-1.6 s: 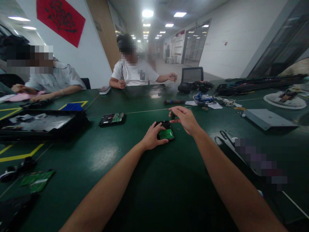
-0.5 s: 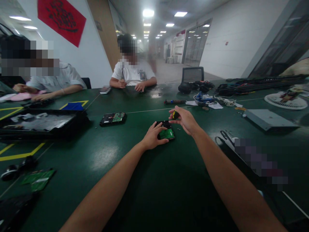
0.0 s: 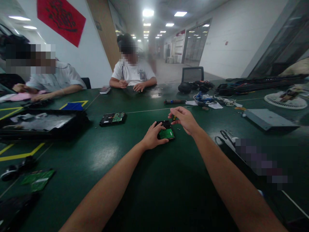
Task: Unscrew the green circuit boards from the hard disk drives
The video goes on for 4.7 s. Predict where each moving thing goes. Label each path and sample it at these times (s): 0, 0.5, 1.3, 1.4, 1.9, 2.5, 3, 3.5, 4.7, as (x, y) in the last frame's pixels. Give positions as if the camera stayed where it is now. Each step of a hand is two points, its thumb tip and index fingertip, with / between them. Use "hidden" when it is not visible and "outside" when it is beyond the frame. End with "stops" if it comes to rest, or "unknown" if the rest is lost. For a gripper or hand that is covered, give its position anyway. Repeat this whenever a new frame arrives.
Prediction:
black hard disk drive with green circuit board: (166, 131) (166, 131) (166, 131) (166, 131) (166, 131) (165, 130) (160, 132) (158, 133) (166, 141)
yellow and black screwdriver: (174, 118) (173, 117) (174, 116) (175, 115) (179, 121) (174, 129) (169, 131) (171, 129) (174, 130)
left hand: (168, 142)/(166, 129) (167, 142)/(166, 129) (168, 141)/(166, 129) (168, 141)/(166, 129) (168, 142)/(166, 130) (166, 142)/(165, 129) (158, 144)/(161, 131) (155, 145)/(160, 132) (161, 153)/(168, 134)
right hand: (171, 109)/(171, 112) (171, 108)/(172, 112) (173, 106)/(173, 111) (176, 104)/(174, 109) (175, 112)/(177, 120) (172, 135)/(175, 137) (168, 139)/(170, 140) (169, 134)/(169, 135) (171, 136)/(175, 131)

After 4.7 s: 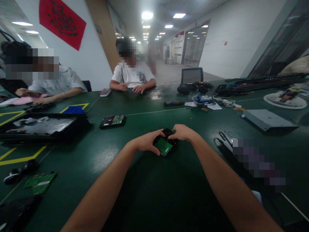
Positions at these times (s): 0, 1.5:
yellow and black screwdriver: (173, 131) (166, 135)
right hand: (169, 138)/(174, 133) (164, 144)/(168, 142)

